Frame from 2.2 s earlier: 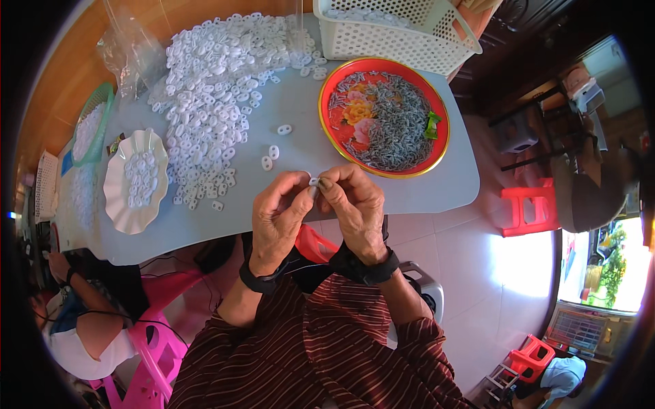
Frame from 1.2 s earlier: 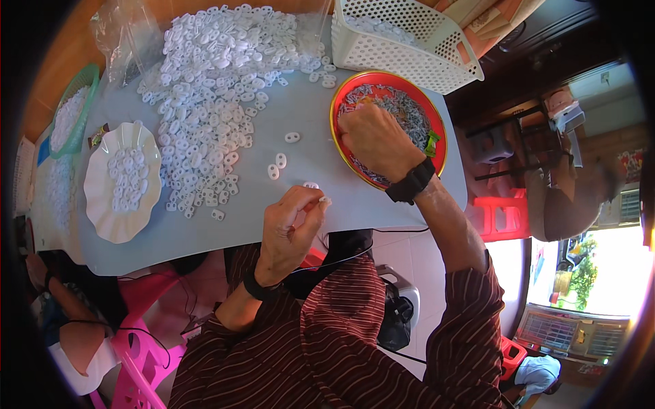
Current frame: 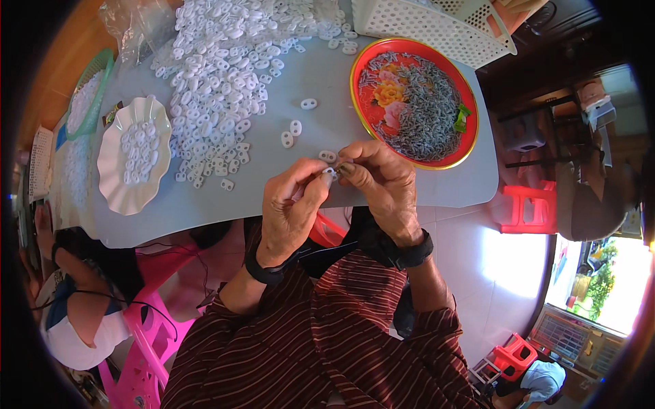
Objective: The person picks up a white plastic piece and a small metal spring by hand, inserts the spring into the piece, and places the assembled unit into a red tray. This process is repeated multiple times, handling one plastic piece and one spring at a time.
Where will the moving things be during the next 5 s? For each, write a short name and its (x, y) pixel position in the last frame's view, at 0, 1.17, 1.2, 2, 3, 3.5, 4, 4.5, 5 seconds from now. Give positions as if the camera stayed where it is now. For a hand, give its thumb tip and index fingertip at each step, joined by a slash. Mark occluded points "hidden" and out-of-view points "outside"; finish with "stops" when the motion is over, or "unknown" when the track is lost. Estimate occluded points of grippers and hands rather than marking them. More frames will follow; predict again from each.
small white plastic insert: (331, 174) (335, 184) (335, 183) (335, 168) (344, 171) (338, 178) stops
white oval plastic shell: (327, 156) (327, 156) (327, 156) (327, 156) (326, 155) (331, 162) (338, 165) (336, 172) (338, 174)
left hand: (326, 176)/(329, 169) (335, 185)/(331, 183) (335, 184)/(331, 182) (331, 174)/(331, 172) (323, 160)/(320, 159) (324, 158)/(321, 166) (333, 167)/(329, 173) (328, 165)/(322, 178) (329, 167)/(327, 171)
right hand: (345, 169)/(343, 156) (341, 173)/(348, 169) (342, 173)/(348, 170) (343, 167)/(347, 168) (349, 171)/(345, 161) (343, 179)/(346, 156) (348, 176)/(346, 158) (330, 191)/(337, 163) (329, 189)/(343, 168)

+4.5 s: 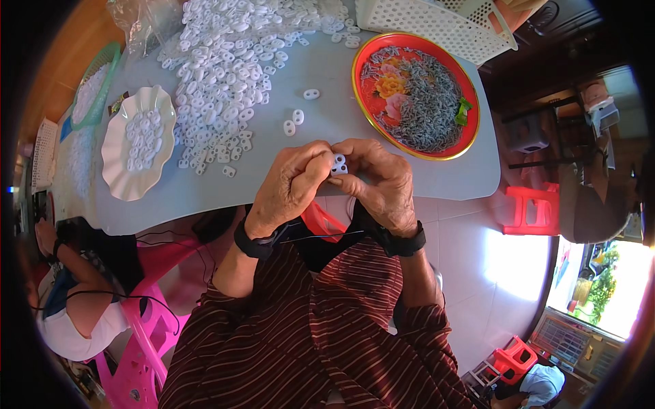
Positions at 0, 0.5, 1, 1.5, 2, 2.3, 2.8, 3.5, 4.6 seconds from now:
small white plastic insert: (339, 170) (339, 167) (343, 167) (362, 120) hidden hidden hidden hidden hidden
white oval plastic shell: (338, 161) (340, 162) (343, 164) (362, 117) hidden hidden hidden hidden hidden
small white plastic insert: hidden hidden hidden hidden hidden (277, 112) (280, 119) (311, 142) (330, 155)
left hand: (330, 153)/(323, 167) (331, 154)/(329, 160) (335, 154)/(333, 165) (327, 167)/(327, 172) (305, 173)/(307, 175) (307, 173)/(308, 171) (311, 173)/(311, 170) (303, 157)/(303, 153) (329, 159)/(327, 151)
right hand: (332, 180)/(339, 151) (331, 177)/(345, 156) (335, 172)/(347, 158) (380, 113)/(372, 103) (294, 95)/(285, 82) (286, 114)/(275, 98) (288, 120)/(289, 112) (319, 139)/(314, 124) (342, 152)/(342, 150)

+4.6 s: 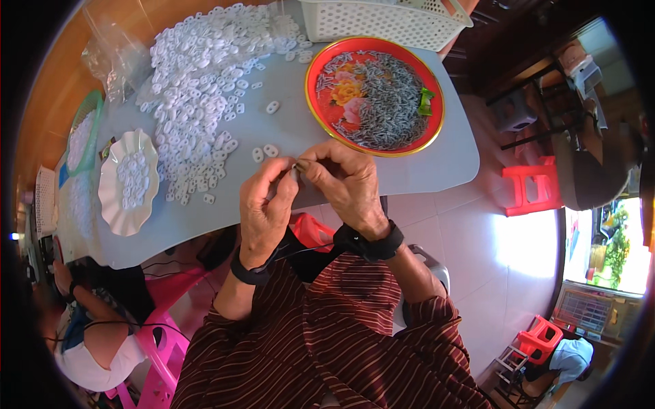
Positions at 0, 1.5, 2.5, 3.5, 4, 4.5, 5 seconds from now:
small white plastic insert: (295, 170) (304, 174) (303, 174) (302, 176) (305, 181) (300, 178) (304, 172)
left hand: (294, 173)/(293, 166) (296, 175)/(306, 170) (296, 174)/(304, 173) (298, 176)/(299, 179) (300, 179)/(300, 180) (298, 180)/(299, 180) (300, 177)/(303, 174)
right hand: (305, 165)/(306, 162) (335, 93)/(329, 88) (339, 100)/(341, 94) (308, 168)/(308, 152) (304, 174)/(310, 171) (307, 168)/(311, 169) (308, 167)/(311, 170)

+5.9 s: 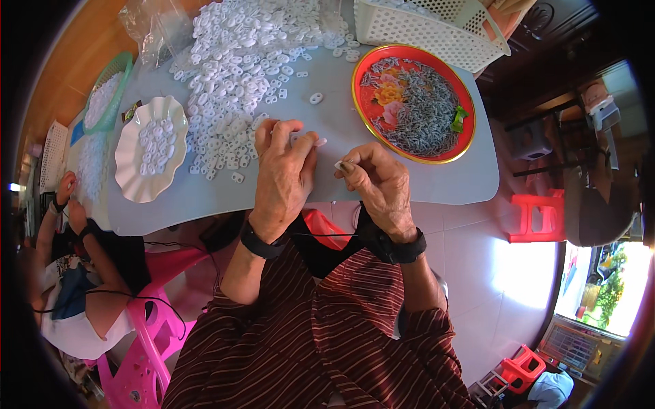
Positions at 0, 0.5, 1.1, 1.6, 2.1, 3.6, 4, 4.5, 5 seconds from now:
white oval plastic shell: (319, 141) (328, 159) (332, 156) (331, 159) (332, 154) (343, 156) (346, 160) (345, 161) (340, 165)
left hand: (307, 152)/(311, 137) (325, 165)/(324, 163) (326, 162)/(328, 149) (329, 157)/(326, 150) (322, 146)/(325, 143) (338, 149)/(337, 146) (339, 149)/(337, 140) (340, 157)/(336, 164) (330, 156)/(330, 169)
right hand: (344, 165)/(348, 165) (349, 166)/(350, 162) (342, 172)/(341, 167) (344, 174)/(345, 162) (338, 177)/(347, 150) (344, 175)/(350, 149) (346, 174)/(350, 151) (344, 175)/(350, 154) (334, 183)/(343, 155)

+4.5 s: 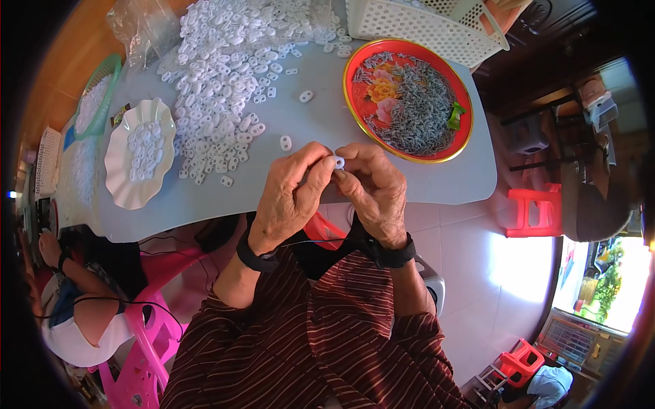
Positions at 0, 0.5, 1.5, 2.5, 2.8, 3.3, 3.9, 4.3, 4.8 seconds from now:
small white plastic insert: (337, 172) (332, 174) (333, 177) (334, 168) outside hidden hidden hidden hidden
white oval plastic shell: (337, 163) (332, 166) (333, 173) (334, 165) outside hidden hidden hidden hidden
small white plastic insert: hidden hidden hidden hidden hidden (262, 115) (286, 144) (315, 154) (329, 170)
left hand: (331, 158)/(327, 165) (321, 157)/(322, 170) (320, 164)/(325, 180) (323, 164)/(325, 180) (311, 166)/(314, 180) (301, 184)/(302, 182) (281, 162)/(282, 155) (304, 158)/(315, 158) (329, 174)/(326, 182)
right hand: (336, 176)/(341, 154) (325, 185)/(334, 156) (327, 183)/(336, 164) (344, 169)/(340, 153) (421, 7)/(410, 3) (268, 114)/(265, 107) (298, 144)/(299, 141) (325, 156)/(323, 153) (346, 161)/(349, 161)

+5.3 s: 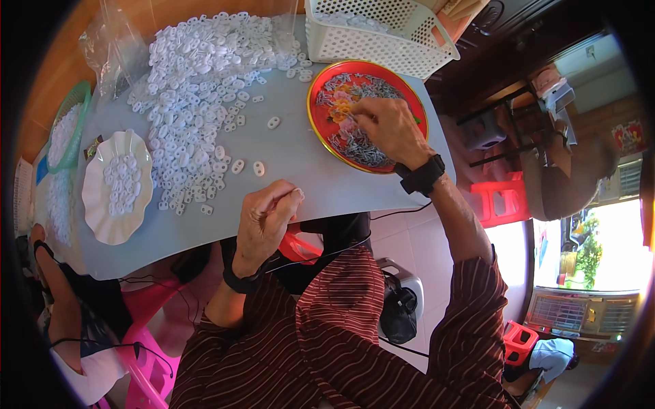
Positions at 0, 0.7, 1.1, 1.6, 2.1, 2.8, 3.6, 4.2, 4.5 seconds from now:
small metal spring: hidden hidden hidden (346, 107) (307, 185) (306, 189) (306, 190) stops
right hand: (361, 118)/(358, 114) (356, 109)/(354, 108) (349, 112)/(352, 109) (355, 111)/(351, 113) (316, 184)/(309, 180) (312, 189)/(311, 172) (312, 190)/(314, 171) (313, 193)/(312, 187) (310, 192)/(315, 193)

